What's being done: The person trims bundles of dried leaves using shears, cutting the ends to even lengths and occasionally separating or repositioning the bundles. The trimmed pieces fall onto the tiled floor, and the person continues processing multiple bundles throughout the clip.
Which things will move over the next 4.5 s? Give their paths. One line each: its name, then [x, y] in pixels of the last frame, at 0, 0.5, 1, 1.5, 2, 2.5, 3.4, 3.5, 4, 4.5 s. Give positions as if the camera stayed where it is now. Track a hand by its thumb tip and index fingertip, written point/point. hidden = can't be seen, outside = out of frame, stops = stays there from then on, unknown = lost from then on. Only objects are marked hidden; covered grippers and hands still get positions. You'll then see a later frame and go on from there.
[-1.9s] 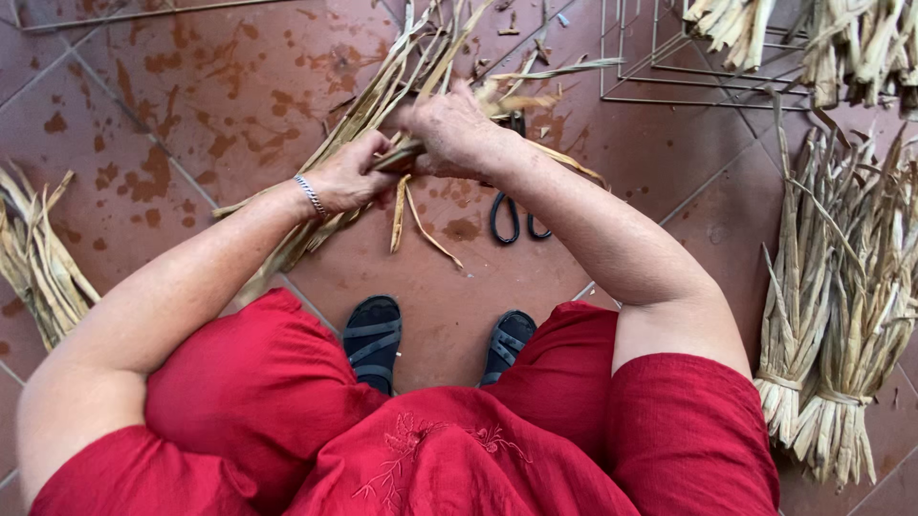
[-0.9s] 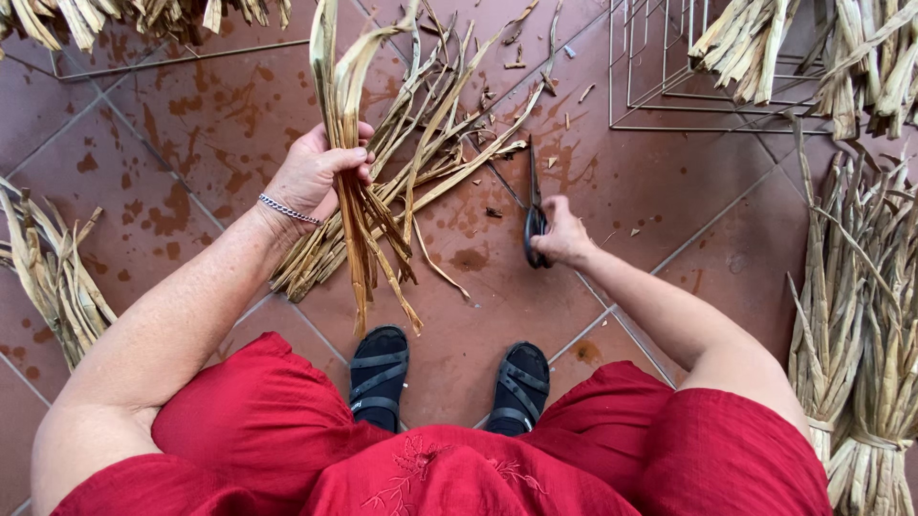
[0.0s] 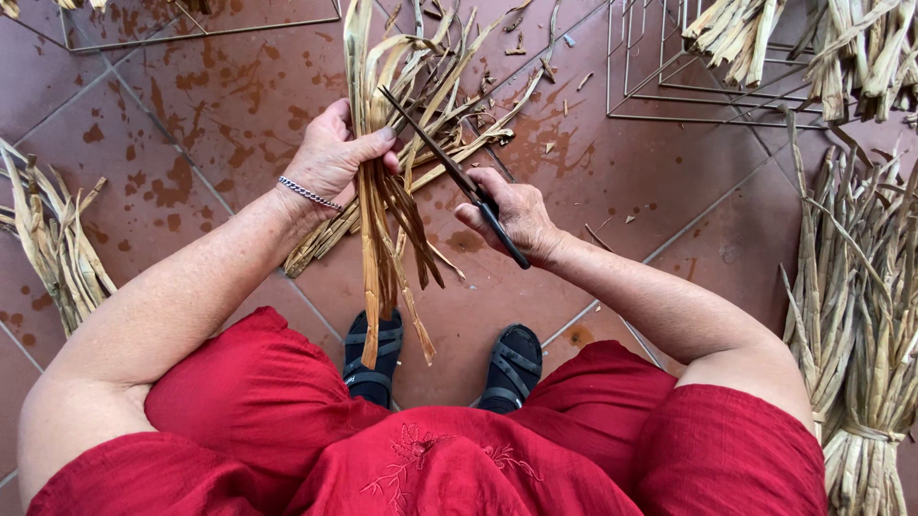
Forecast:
black metal shears: [465, 183] [522, 146] [516, 154] [508, 146] [527, 139] [548, 123] [512, 151] [521, 150] [483, 202] [482, 159]
bunch of long dried leaves: [373, 165] [332, 132] [324, 134] [343, 145] [327, 140] [311, 145] [313, 149] [306, 145] [279, 139] [297, 153]
left hand: [388, 130]/[381, 110] [348, 121]/[356, 103] [338, 121]/[342, 116] [357, 157]/[367, 147] [342, 157]/[344, 156] [324, 144]/[324, 148] [326, 160]/[328, 160] [321, 153]/[325, 141] [286, 113]/[291, 100] [306, 138]/[313, 127]
right hand: [460, 211]/[470, 175] [525, 149]/[504, 156] [518, 167]/[498, 160] [498, 172]/[507, 143] [546, 124]/[498, 148] [561, 108]/[523, 138] [524, 143]/[495, 171] [528, 145]/[502, 170] [485, 218]/[483, 195] [497, 150]/[464, 177]

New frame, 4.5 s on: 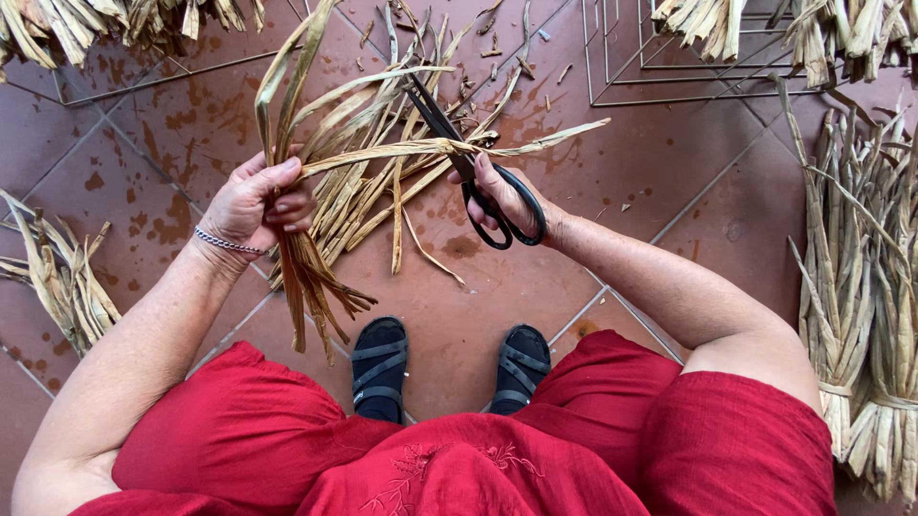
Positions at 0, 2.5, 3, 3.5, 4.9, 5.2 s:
black metal shears: [466, 165] [542, 170] [542, 176] [571, 179] [545, 216] [540, 212]
bunch of long dried leaves: hidden hidden hidden hidden [345, 165] [323, 174]
right hand: [480, 154]/[453, 183] [556, 162]/[555, 179] [558, 173]/[561, 182] [573, 191]/[592, 173] [566, 247]/[568, 213] [564, 247]/[560, 209]

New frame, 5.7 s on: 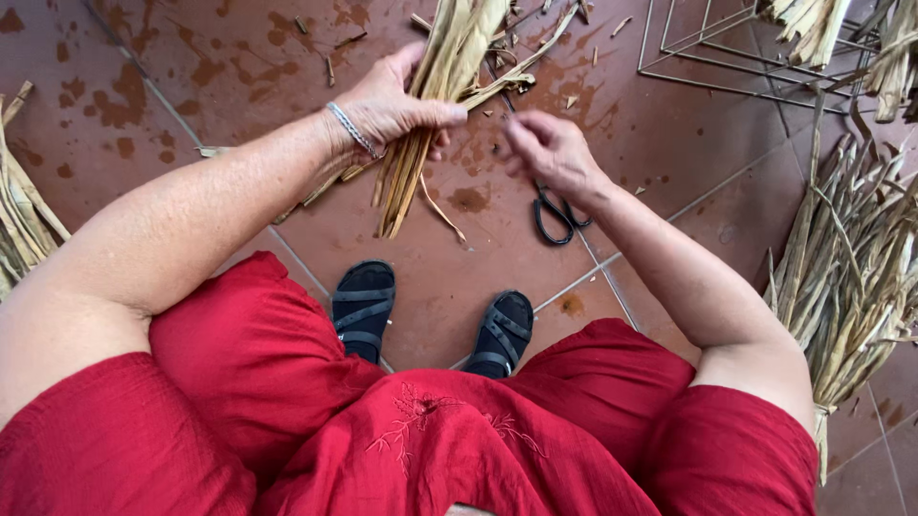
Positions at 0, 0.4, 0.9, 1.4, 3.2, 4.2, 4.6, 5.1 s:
bunch of long dried leaves: [438, 89] [414, 95] [428, 90] [485, 98] [419, 103] [450, 115] [447, 102] [482, 104]
left hand: [461, 110]/[457, 62] [443, 83]/[444, 81] [446, 108]/[445, 85] [480, 158]/[486, 128] [404, 170]/[380, 128] [449, 150]/[452, 138] [454, 142]/[452, 144] [430, 61]/[476, 147]
right hand: [514, 134]/[507, 134] [487, 74]/[485, 75] [429, 143]/[433, 150] [525, 14]/[522, 15] [501, 60]/[508, 59] [480, 110]/[478, 107] [474, 131]/[479, 108] [489, 109]/[472, 78]

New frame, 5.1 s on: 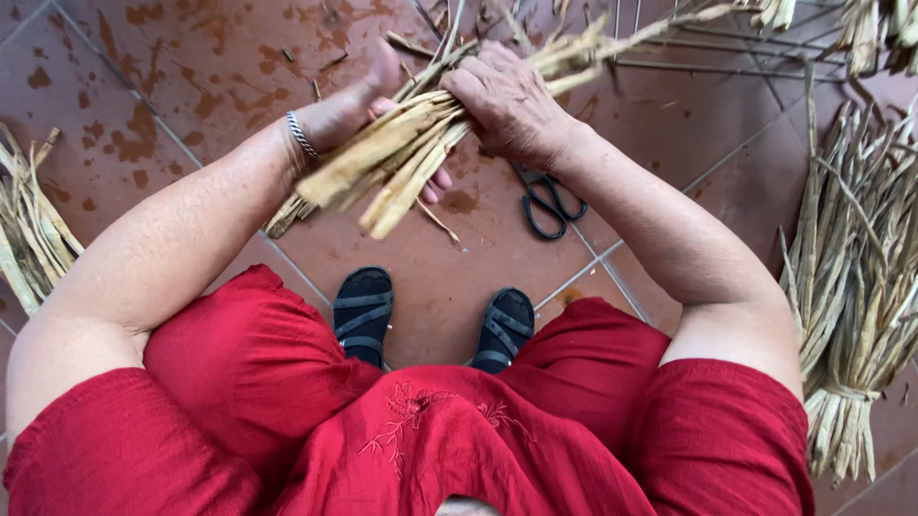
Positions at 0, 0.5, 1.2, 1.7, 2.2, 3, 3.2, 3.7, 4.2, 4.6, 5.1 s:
black metal shears: [539, 186] [539, 186] [529, 179] [530, 176] [527, 174] [479, 73] [464, 78] [461, 78] [474, 67] [461, 72] [461, 76]
bunch of long dried leaves: [459, 107] [428, 94] [385, 123] [379, 125] [339, 115] [351, 108] [363, 111] [369, 116] [361, 125] [362, 132] [371, 133]
left hand: [392, 65]/[449, 144] [410, 58]/[425, 38] [401, 70]/[402, 66] [395, 67]/[394, 69] [360, 51]/[365, 47] [355, 31]/[354, 15] [370, 38]/[371, 21] [384, 49]/[387, 42] [363, 29]/[392, 47] [386, 60]/[395, 83] [396, 68]/[407, 92]
right hand: [466, 111]/[446, 84] [431, 136]/[413, 157] [536, 203]/[545, 174] [542, 203]/[548, 175] [526, 202]/[521, 172] [478, 111]/[484, 55] [466, 111]/[464, 60] [460, 114]/[461, 70] [486, 93]/[472, 60] [473, 107]/[461, 62] [465, 111]/[457, 77]

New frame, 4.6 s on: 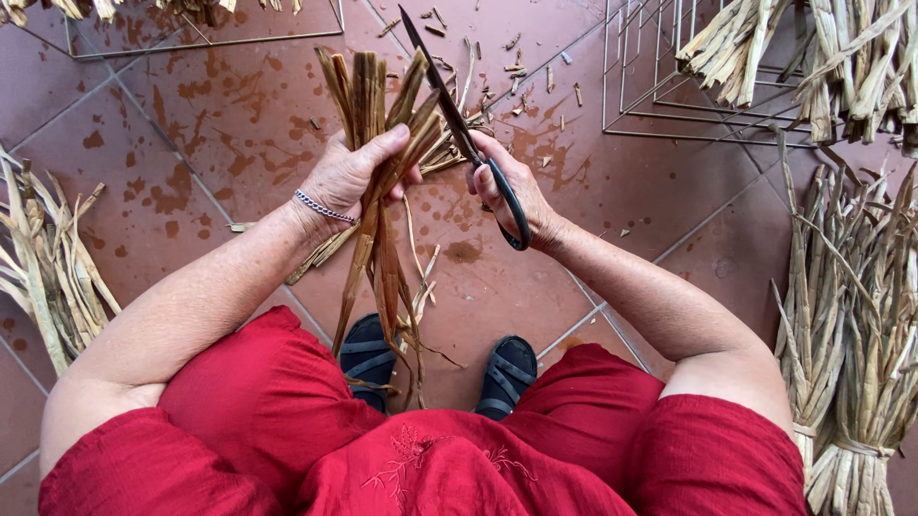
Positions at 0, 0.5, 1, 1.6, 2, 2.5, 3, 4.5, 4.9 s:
black metal shears: [466, 140] [467, 144] [455, 162] [454, 154] [464, 150] [466, 153] [453, 177] [461, 158] [463, 164]
bunch of long dried leaves: [377, 189] [385, 190] [384, 192] [388, 198] [390, 193] [391, 194] [396, 200] [386, 192] [388, 192]
left hand: [402, 130]/[408, 148] [410, 137]/[418, 156] [406, 136]/[415, 145] [414, 152]/[416, 145] [404, 144]/[402, 132] [409, 149]/[415, 144] [396, 136]/[410, 147] [401, 140]/[398, 128] [404, 144]/[402, 131]
right hand: [477, 169]/[467, 130] [470, 173]/[463, 143] [468, 191]/[456, 152] [451, 186]/[456, 142] [471, 176]/[466, 139] [470, 175]/[461, 155] [453, 202]/[454, 163] [469, 185]/[461, 155] [470, 188]/[457, 174]

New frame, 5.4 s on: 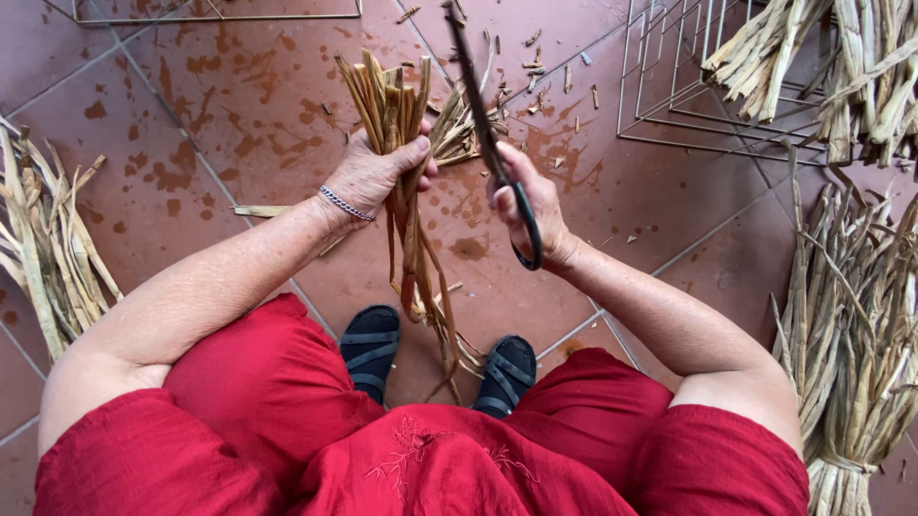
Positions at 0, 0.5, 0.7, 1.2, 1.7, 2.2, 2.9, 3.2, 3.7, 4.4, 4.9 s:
black metal shears: [492, 155] [458, 172] [464, 171] [460, 170] [459, 172] [471, 164] [472, 163] [485, 145] [517, 135] [471, 139] [473, 153]
bunch of long dried leaves: [403, 189] [410, 193] [412, 194] [411, 195] [414, 197] [407, 190] [406, 189] [406, 198] [407, 211] [411, 214] [409, 218]
left hand: [421, 139]/[427, 132] [426, 145]/[433, 156] [428, 151]/[433, 155] [427, 154]/[431, 156] [430, 167]/[432, 152] [422, 146]/[418, 120] [425, 154]/[421, 127] [426, 168]/[430, 148] [436, 202]/[451, 172] [440, 203]/[445, 182] [441, 204]/[457, 176]
right hand: [494, 189]/[490, 143] [459, 221]/[472, 160] [459, 212]/[471, 159] [455, 219]/[473, 151] [459, 215]/[471, 158] [474, 198]/[478, 151] [477, 194]/[472, 166] [491, 174]/[483, 146] [507, 171]/[510, 111] [480, 201]/[485, 115] [490, 212]/[487, 129]

